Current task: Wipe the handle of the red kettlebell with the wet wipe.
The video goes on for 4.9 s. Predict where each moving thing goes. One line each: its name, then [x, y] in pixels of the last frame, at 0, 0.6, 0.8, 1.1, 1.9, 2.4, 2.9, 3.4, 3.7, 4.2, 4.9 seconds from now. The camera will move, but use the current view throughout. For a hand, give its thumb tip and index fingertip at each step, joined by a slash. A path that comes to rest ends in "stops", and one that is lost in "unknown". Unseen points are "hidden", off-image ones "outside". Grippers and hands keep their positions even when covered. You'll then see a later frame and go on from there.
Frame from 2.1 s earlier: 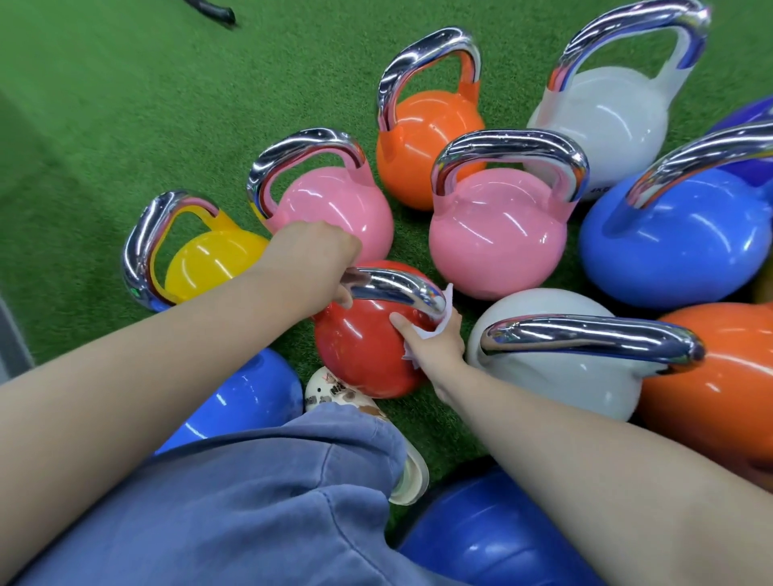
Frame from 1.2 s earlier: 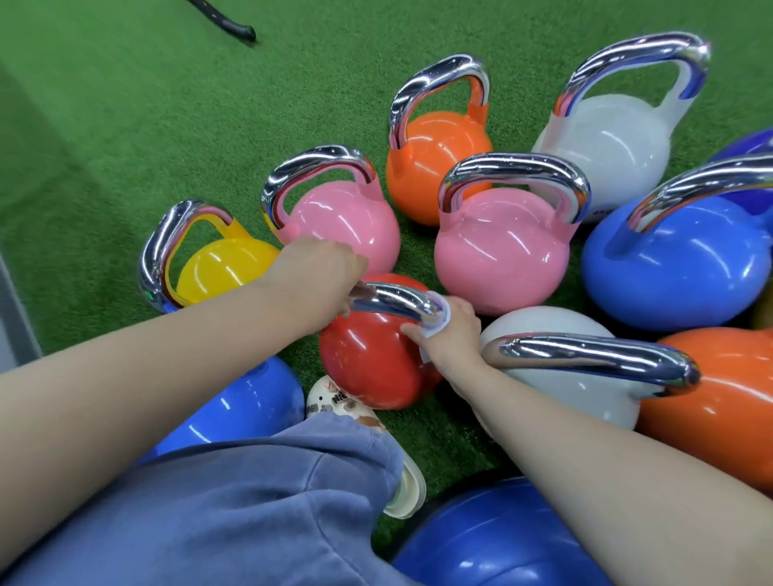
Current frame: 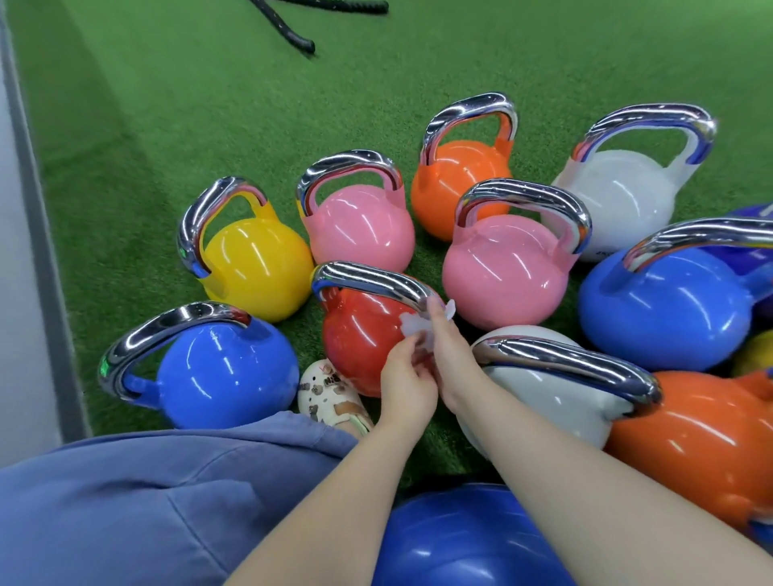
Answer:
white wet wipe: [423, 324] [436, 332] [430, 321] [426, 323] [423, 319] [428, 305] [432, 328] [426, 325] [427, 322] [410, 294] [386, 281]
left hand: [420, 369]/[434, 337] [425, 344]/[438, 322] [435, 364]/[440, 323] [427, 363]/[436, 320] [430, 328]/[436, 317] [428, 312]/[433, 308] [430, 328]/[429, 321] [424, 327]/[432, 329] [432, 327]/[440, 315] [409, 294]/[428, 302] [371, 271]/[399, 291]
right hand: [422, 294]/[414, 307] [457, 305]/[422, 323] [458, 299]/[422, 311] [459, 300]/[420, 311] [460, 280]/[420, 297] [460, 275]/[416, 285] [451, 307]/[419, 311] [461, 289]/[421, 301] [457, 291]/[418, 305] [422, 238]/[402, 267] [385, 282]/[383, 279]

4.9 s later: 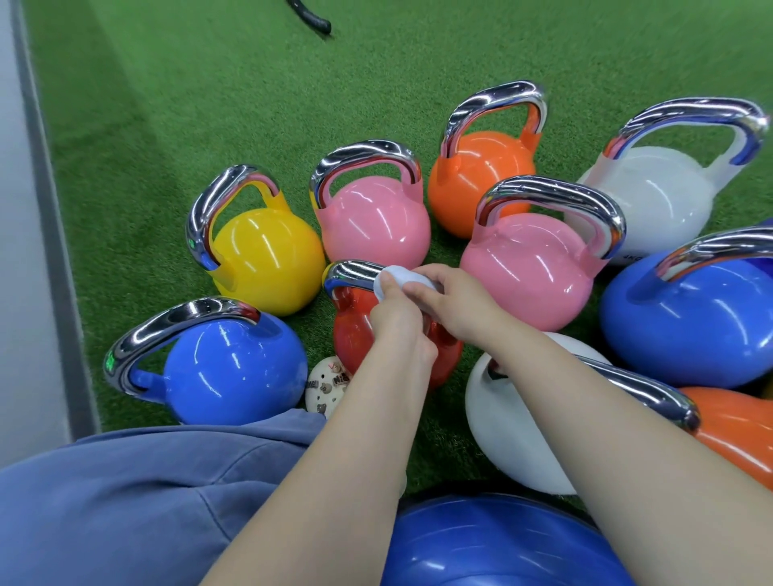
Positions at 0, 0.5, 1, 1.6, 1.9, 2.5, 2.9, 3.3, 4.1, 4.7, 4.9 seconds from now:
white wet wipe: [402, 282] [432, 297] [371, 270] [395, 282] [367, 268] [342, 271] [377, 270] [372, 267] [397, 290] [343, 295] [343, 301]
left hand: [386, 270]/[416, 292] [429, 295]/[439, 292] [376, 265]/[401, 270] [409, 277]/[428, 282] [372, 260]/[388, 262] [346, 268]/[367, 276] [357, 256]/[381, 258] [344, 251]/[364, 272] [376, 300]/[406, 254] [355, 288]/[354, 283] [351, 298]/[349, 291]
right hand: [402, 283]/[399, 279] [432, 303]/[430, 303] [382, 286]/[368, 281] [408, 301]/[393, 290] [382, 289]/[367, 272] [349, 284]/[339, 271] [401, 296]/[404, 277] [381, 280]/[399, 290] [406, 273]/[398, 280] [383, 284]/[394, 278] [384, 286]/[394, 281]

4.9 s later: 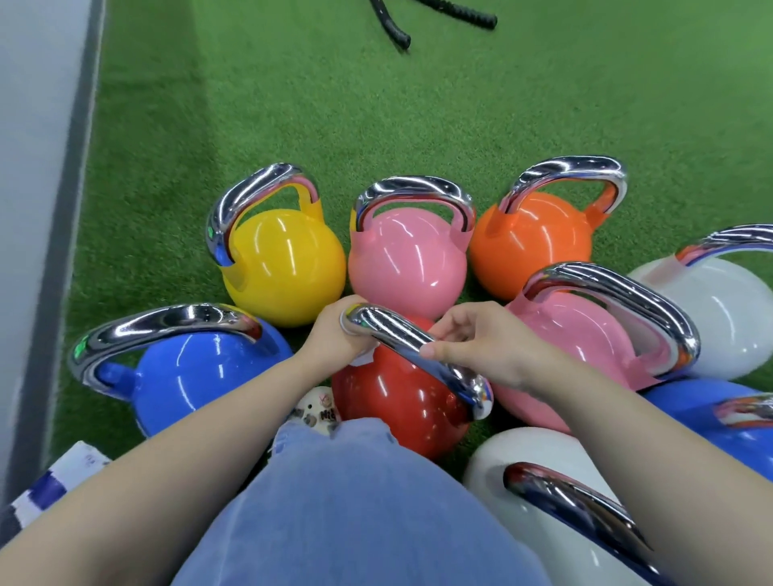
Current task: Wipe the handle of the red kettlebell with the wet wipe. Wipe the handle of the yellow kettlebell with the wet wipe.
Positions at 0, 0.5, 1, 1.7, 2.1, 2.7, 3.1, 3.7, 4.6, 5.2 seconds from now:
white wet wipe: [356, 341] [383, 336] [353, 316] [350, 345] [407, 340] [391, 327] [350, 346] [452, 374] [341, 207] [213, 193]
left hand: [365, 340]/[366, 331] [393, 363]/[403, 341] [368, 328]/[366, 321] [374, 354]/[386, 328] [419, 351]/[402, 338] [398, 318]/[389, 337] [380, 339]/[379, 337] [447, 394]/[455, 350] [371, 125]/[387, 174] [218, 162]/[206, 152]
right hand: [412, 351]/[424, 347] [411, 350]/[427, 345] [411, 350]/[426, 345] [415, 351]/[428, 348] [413, 351]/[428, 346] [479, 333]/[477, 363] [483, 331]/[473, 358] [544, 338]/[530, 347] [375, 192]/[372, 219] [235, 198]/[241, 184]

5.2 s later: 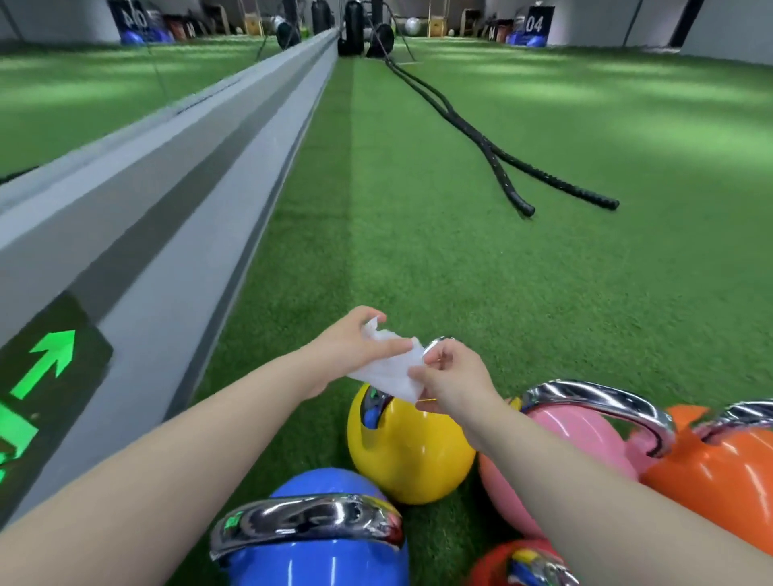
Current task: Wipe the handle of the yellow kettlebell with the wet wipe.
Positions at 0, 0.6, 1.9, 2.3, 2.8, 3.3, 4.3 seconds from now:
white wet wipe: [391, 365] [383, 408] [371, 420] [387, 380] [376, 396] [264, 504] [236, 565]
left hand: [409, 340]/[389, 321] [350, 417]/[364, 416] [374, 448]/[374, 442] [387, 412]/[369, 398] [360, 417]/[352, 416] [174, 574]/[179, 532] outside/[151, 572]
right hand: [410, 373]/[425, 366] [391, 437]/[386, 411] [383, 457]/[377, 417] [396, 435]/[382, 389] [361, 419]/[374, 421] [280, 520]/[295, 526] [261, 573]/[281, 577]

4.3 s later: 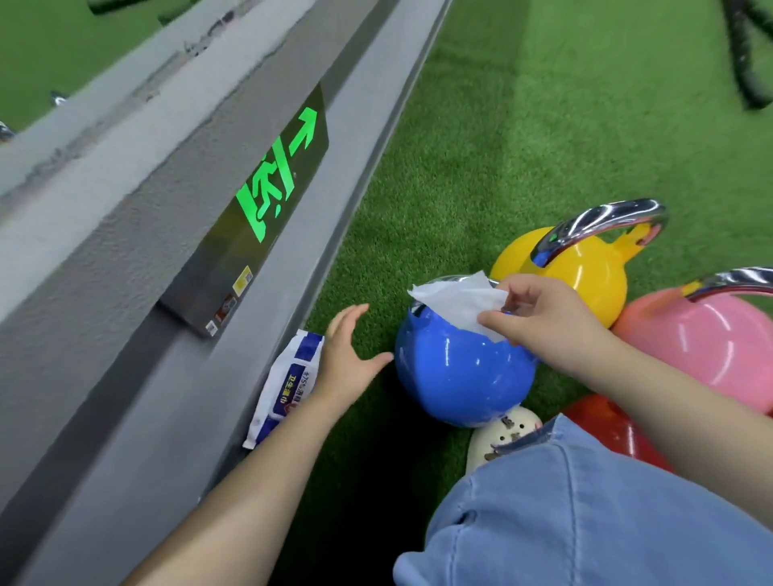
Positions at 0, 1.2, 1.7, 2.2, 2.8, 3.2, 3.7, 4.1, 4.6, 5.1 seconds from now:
white wet wipe: [461, 303] [538, 328] [632, 281] [641, 279] [612, 292] [625, 296] [638, 304] [626, 313] [650, 312] [603, 293]
yellow kettlebell: [570, 268] [570, 268] [570, 268] [581, 278] [543, 288] [579, 313] [574, 315] [571, 322] [568, 339] [568, 339]
blue kettlebell: [465, 354] [405, 376] [422, 363] stops
white and blue pack of wet wipes: [285, 389] [307, 382] stops
left hand: [387, 356]/[365, 305] [424, 344]/[420, 361] [565, 208]/[527, 189] [618, 229]/[588, 244] [585, 277]/[593, 288] [592, 309]/[596, 308] [553, 272]/[563, 269] [562, 274]/[567, 272] [600, 272]/[588, 231] [575, 298]/[561, 295]
right hand: [477, 315]/[498, 319] [537, 325]/[557, 327] [641, 267]/[637, 256] [653, 258]/[655, 260] [614, 284]/[595, 297] [623, 284]/[604, 287] [651, 286]/[642, 282] [647, 294]/[621, 284] [654, 287]/[664, 297] [605, 282]/[623, 273]

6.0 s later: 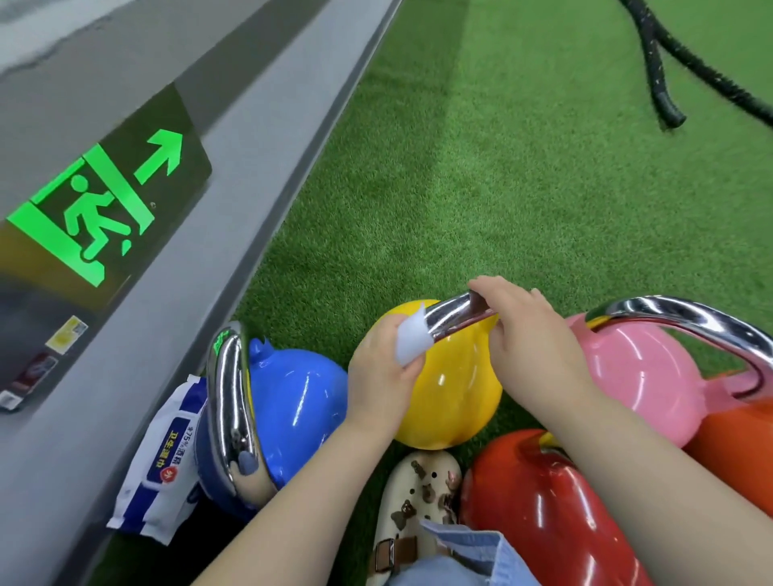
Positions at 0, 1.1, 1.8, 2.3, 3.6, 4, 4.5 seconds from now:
white wet wipe: [413, 336] [383, 360] [396, 340] [433, 314] [511, 295] [493, 303] [496, 326]
yellow kettlebell: [435, 372] [437, 372] [438, 372] [445, 378] [451, 377] [447, 377] [445, 376]
left hand: [418, 347]/[414, 319] [408, 354]/[394, 345] [416, 337]/[405, 338] [430, 314]/[424, 322] [496, 297]/[495, 299] [466, 311]/[472, 298] [482, 318]/[488, 310]
right hand: [506, 324]/[470, 276] [501, 335]/[471, 271] [495, 340]/[472, 272] [497, 333]/[472, 270] [535, 338]/[536, 281] [535, 336]/[530, 280] [525, 352]/[506, 330]

